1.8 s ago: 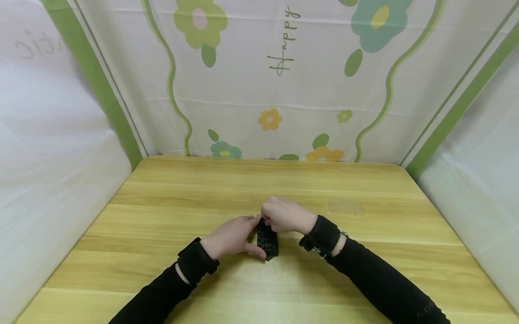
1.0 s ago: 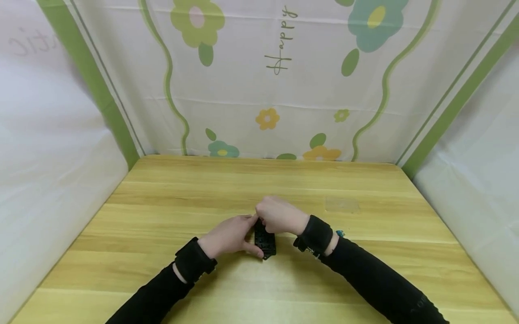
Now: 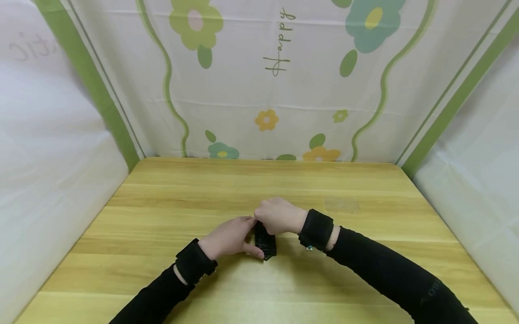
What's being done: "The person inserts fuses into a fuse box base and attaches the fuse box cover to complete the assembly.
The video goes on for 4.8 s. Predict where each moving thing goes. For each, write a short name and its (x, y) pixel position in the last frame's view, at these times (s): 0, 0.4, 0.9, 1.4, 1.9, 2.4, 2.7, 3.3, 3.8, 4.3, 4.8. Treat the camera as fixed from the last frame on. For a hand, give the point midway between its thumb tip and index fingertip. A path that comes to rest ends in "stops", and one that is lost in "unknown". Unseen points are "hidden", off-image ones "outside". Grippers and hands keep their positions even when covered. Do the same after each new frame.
right hand: (266, 225) (266, 225) (265, 227) (269, 224) (269, 225) (267, 220) (268, 225) (276, 217) (289, 211) (301, 213) (305, 217)

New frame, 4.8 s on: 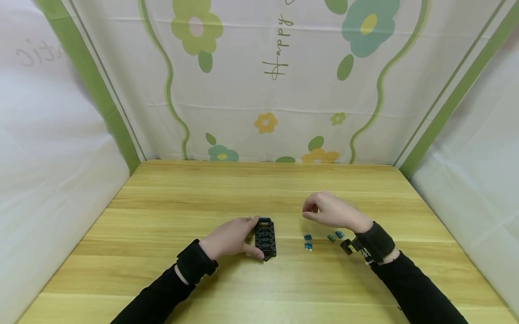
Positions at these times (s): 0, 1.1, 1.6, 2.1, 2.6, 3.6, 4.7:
right hand: (304, 217) (318, 219) (327, 227) (332, 236) (334, 240) stops

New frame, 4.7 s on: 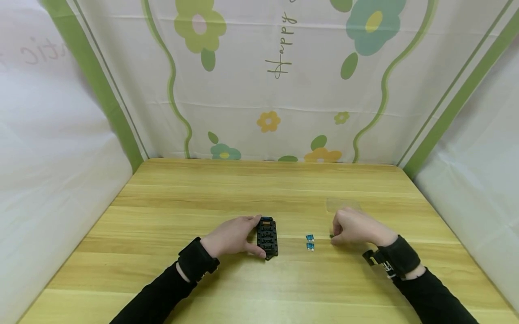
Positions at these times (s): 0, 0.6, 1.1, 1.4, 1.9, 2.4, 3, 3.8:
green blade fuse: (332, 236) (332, 236) (333, 235) (334, 233) (334, 231) (331, 227) (325, 219) (321, 216)
right hand: (337, 244) (338, 243) (339, 242) (341, 239) (340, 235) (336, 230) (326, 224) (322, 218)

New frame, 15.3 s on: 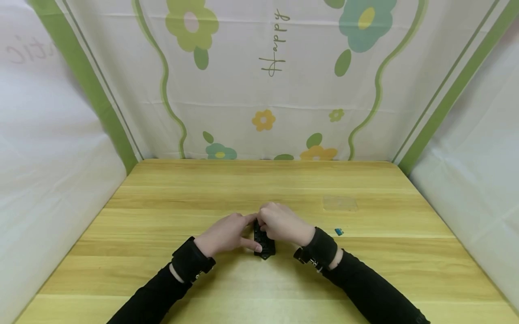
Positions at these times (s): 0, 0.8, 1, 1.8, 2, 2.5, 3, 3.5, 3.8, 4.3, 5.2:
right hand: (266, 228) (267, 228) (266, 229) (266, 230) (264, 229) (264, 229) (266, 222) (278, 216) (286, 216) (312, 218) (319, 222)

